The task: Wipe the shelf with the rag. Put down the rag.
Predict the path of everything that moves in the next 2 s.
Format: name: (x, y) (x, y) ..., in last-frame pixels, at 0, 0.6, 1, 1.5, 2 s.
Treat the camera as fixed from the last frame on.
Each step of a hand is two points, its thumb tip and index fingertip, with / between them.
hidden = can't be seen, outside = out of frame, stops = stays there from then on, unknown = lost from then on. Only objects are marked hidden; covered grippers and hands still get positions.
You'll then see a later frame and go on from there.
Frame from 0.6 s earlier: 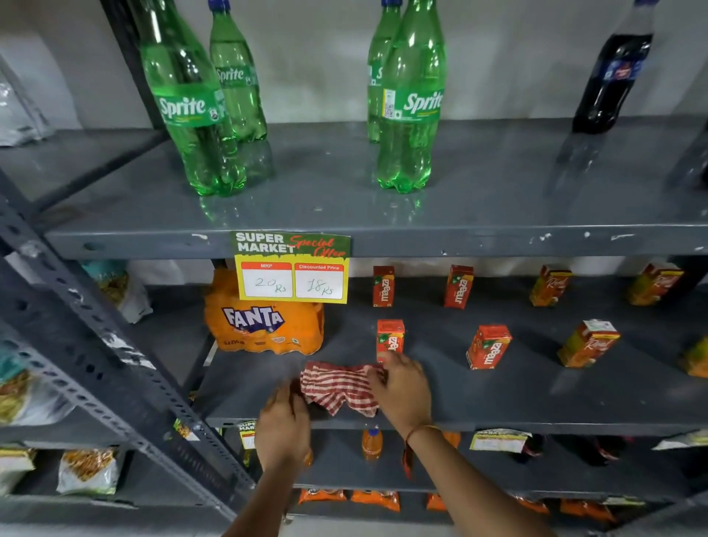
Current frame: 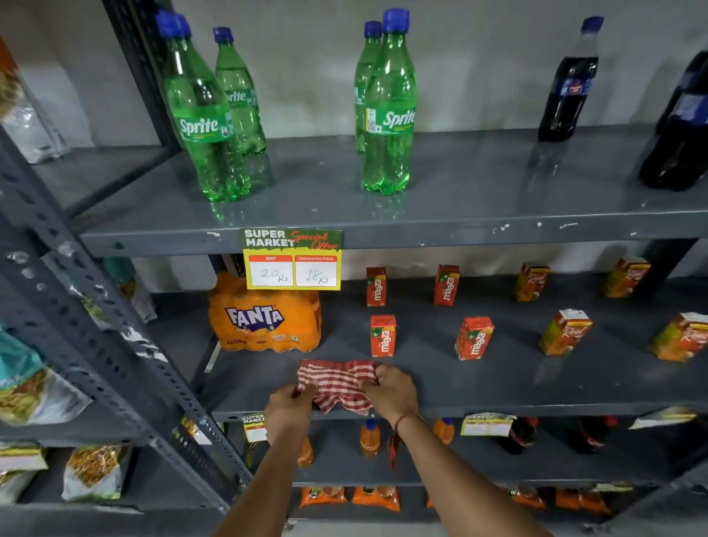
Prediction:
red and white checkered rag: (337, 384) (424, 333) outside outside outside
left hand: (311, 381)/(311, 401) (392, 334)/(392, 348) (703, 278)/(680, 282) outside outside
right hand: (364, 380)/(370, 390) (453, 327)/(455, 328) outside outside outside

